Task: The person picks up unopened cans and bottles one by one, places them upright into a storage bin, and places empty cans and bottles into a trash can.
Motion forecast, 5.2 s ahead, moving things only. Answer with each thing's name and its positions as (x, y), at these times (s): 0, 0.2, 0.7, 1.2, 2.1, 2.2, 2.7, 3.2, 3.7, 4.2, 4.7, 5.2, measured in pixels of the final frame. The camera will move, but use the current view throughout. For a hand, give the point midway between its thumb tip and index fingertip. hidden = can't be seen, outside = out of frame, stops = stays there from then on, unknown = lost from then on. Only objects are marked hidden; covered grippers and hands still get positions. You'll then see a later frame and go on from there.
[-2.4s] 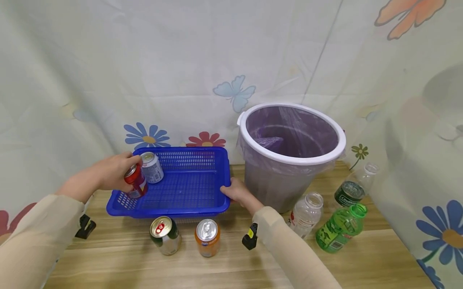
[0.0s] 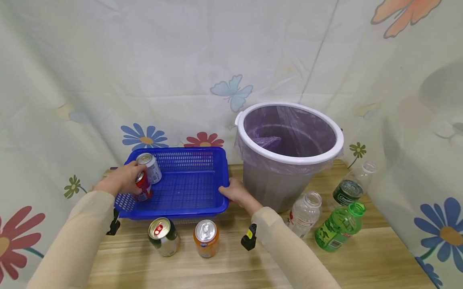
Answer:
left hand: (152, 180) (152, 180) (154, 180) (155, 180) (155, 178) (155, 178) (154, 177) (155, 176) (155, 177) (155, 173) (158, 173) (161, 180)

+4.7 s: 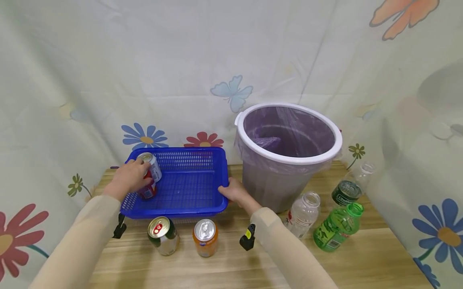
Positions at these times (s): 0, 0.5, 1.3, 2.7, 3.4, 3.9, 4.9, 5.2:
left hand: (158, 172) (161, 179) (174, 188) (182, 222) (179, 232) (178, 231) (173, 235) (173, 236)

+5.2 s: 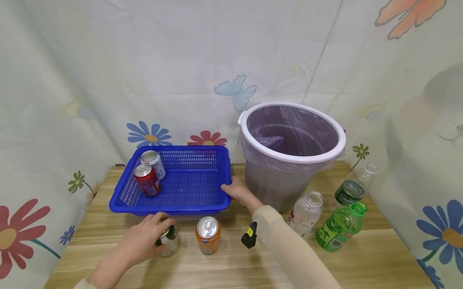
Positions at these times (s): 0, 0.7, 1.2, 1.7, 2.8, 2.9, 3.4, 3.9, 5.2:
green and cream can with gold top: (167, 238) (167, 238) (167, 238) (167, 238) (159, 237) (157, 237) (149, 236) (140, 232) (125, 208)
left hand: (177, 233) (177, 234) (177, 235) (177, 235) (168, 237) (167, 236) (158, 236) (149, 233) (136, 208)

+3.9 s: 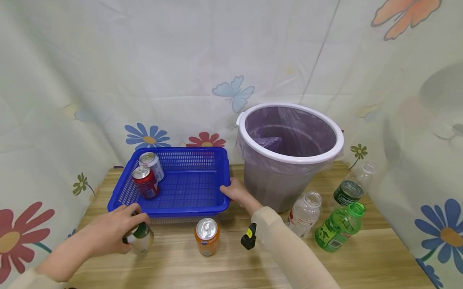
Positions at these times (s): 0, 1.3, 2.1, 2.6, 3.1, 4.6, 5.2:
green and cream can with gold top: (139, 234) (123, 211) (131, 196) (134, 193) (135, 190) (141, 191) (141, 194)
left hand: (148, 235) (134, 210) (139, 194) (142, 191) (145, 188) (150, 188) (150, 192)

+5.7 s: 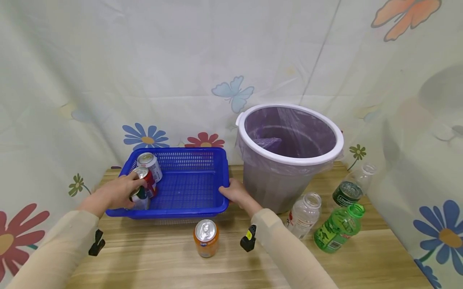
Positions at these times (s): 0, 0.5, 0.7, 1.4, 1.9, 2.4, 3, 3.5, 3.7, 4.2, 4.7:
left hand: (148, 194) (150, 196) (150, 196) (150, 196) (148, 194) (148, 193) (149, 195) (155, 200) (160, 202) (178, 212) (191, 219)

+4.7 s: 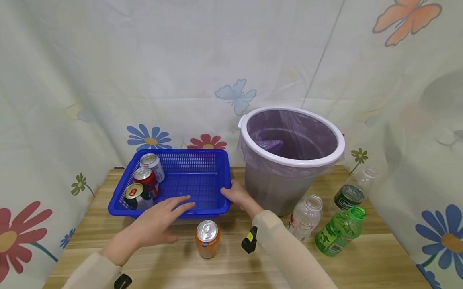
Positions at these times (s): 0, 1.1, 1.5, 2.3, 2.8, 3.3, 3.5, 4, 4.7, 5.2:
left hand: (193, 219) (215, 236) (220, 240) (222, 240) (222, 241) (220, 241) (220, 240) (220, 241) (217, 239) (211, 238)

